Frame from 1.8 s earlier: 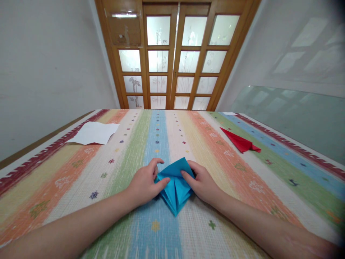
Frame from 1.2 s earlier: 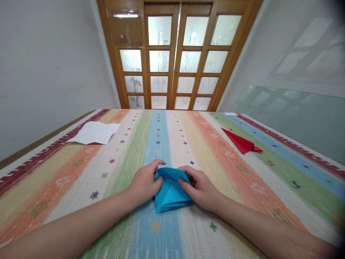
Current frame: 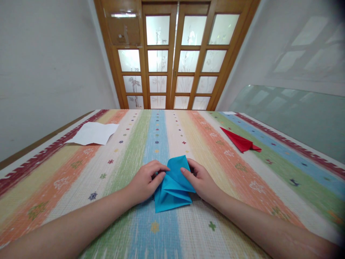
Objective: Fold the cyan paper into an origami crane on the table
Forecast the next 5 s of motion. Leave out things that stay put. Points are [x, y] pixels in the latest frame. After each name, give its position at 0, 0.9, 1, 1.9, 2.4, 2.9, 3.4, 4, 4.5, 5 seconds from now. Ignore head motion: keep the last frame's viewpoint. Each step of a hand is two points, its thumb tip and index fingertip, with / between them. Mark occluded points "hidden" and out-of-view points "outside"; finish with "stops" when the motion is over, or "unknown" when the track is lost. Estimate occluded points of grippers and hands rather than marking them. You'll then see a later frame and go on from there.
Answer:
left hand: [164, 173]/[170, 172] [165, 175]/[167, 165] [163, 175]/[168, 166] [162, 165]/[168, 171] [166, 178]/[167, 175] [166, 181]/[172, 175] [166, 182]/[170, 178] [165, 182]/[169, 177] [163, 177]/[166, 177] [160, 175]/[163, 175]
right hand: [180, 168]/[177, 167] [181, 172]/[178, 168] [179, 173]/[177, 170] [180, 170]/[177, 158] [182, 165]/[179, 157] [191, 160]/[184, 155] [194, 165]/[190, 153] [179, 197]/[182, 193] [185, 190]/[178, 191] [187, 201]/[184, 203]

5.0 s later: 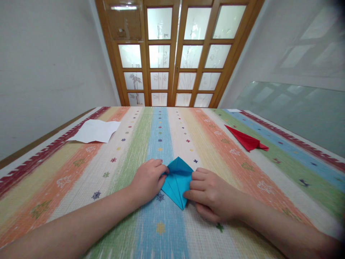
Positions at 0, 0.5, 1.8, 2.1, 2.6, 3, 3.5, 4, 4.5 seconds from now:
left hand: [165, 175]/[168, 175] [180, 193]/[175, 191] [176, 190]/[179, 189] [176, 190]/[182, 185] [176, 189]/[184, 179] [174, 189]/[187, 176] [173, 189]/[184, 171] [173, 188]/[177, 183] [166, 179]/[176, 173]
right hand: [194, 202]/[191, 204] [187, 198]/[193, 202] [190, 179]/[183, 181] [188, 182]/[180, 183] [189, 181]/[188, 187] [186, 176]/[188, 183] [186, 168]/[180, 164] [182, 174]/[179, 158] [181, 179]/[174, 175]

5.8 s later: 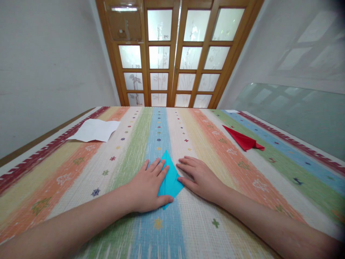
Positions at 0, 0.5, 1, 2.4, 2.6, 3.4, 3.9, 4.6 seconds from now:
cyan origami paper: [169, 181] [166, 176] [165, 174] [166, 173] [169, 175] [173, 173] [173, 183] [173, 183]
left hand: [174, 201]/[170, 168] [170, 216]/[168, 191] [178, 207]/[172, 201] [165, 180]/[162, 183] [164, 174]/[162, 178] [172, 166]/[173, 167] [174, 174]/[175, 178] [169, 170]/[157, 178]
right hand: [180, 179]/[176, 166] [180, 178]/[175, 167] [180, 178]/[174, 168] [180, 181]/[174, 181] [184, 175]/[182, 179] [181, 173]/[175, 168] [177, 181]/[171, 179] [179, 176]/[176, 161]

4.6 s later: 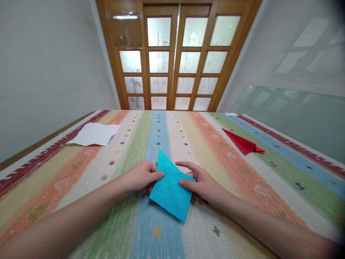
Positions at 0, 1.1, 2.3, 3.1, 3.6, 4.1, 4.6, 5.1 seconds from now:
cyan origami paper: [172, 188] [180, 193] [182, 202] [183, 202] [184, 201] [185, 201] [186, 202] [180, 201]
left hand: [169, 174]/[156, 183] [168, 184]/[172, 177] [171, 195]/[177, 184] [171, 199]/[179, 194] stops
right hand: [179, 181]/[176, 166] [185, 178]/[177, 165] [185, 195]/[179, 195] unknown

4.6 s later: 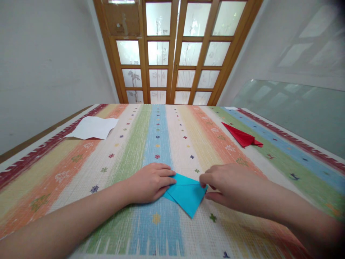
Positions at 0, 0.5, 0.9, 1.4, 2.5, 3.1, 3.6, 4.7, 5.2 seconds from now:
cyan origami paper: [184, 191] [179, 191] [176, 189] [178, 188] [179, 187] [180, 187] [179, 186] [175, 188] [174, 188]
left hand: [170, 188]/[177, 185] [169, 188]/[178, 185] [169, 189]/[177, 185] [170, 190]/[178, 187] [172, 201]/[178, 195] [176, 208]/[178, 206] [174, 202]/[166, 200] [170, 184]/[171, 172] [166, 177]/[168, 177]
right hand: [212, 193]/[211, 195] [193, 217]/[192, 204] [193, 215]/[187, 210] [196, 207]/[196, 211] [183, 181]/[182, 182] [183, 182]/[177, 182] [183, 180]/[179, 179] [179, 182]/[174, 167] [180, 180]/[179, 172]

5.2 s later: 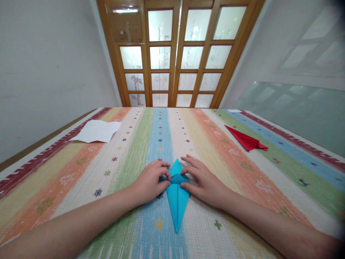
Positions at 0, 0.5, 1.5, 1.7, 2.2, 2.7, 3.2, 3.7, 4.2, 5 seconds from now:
cyan origami paper: [177, 193] [177, 186] [176, 181] [175, 180] [176, 183] [177, 185] [178, 192] [182, 188] [179, 185] [180, 169]
left hand: [169, 181]/[170, 181] [168, 177]/[171, 168] [170, 177]/[173, 166] [171, 175]/[172, 172] [173, 178]/[175, 172] [172, 182]/[175, 181] [174, 183]/[176, 181] [175, 188]/[178, 189] [175, 186]/[177, 179] [163, 172]/[169, 175]
right hand: [183, 185]/[181, 176] [187, 180]/[184, 180] [185, 179]/[183, 169] [184, 179]/[181, 168] [183, 181]/[176, 178] [185, 185]/[176, 184] [182, 189]/[178, 188] [188, 184]/[180, 187] [187, 179]/[178, 181] [185, 168]/[182, 170]

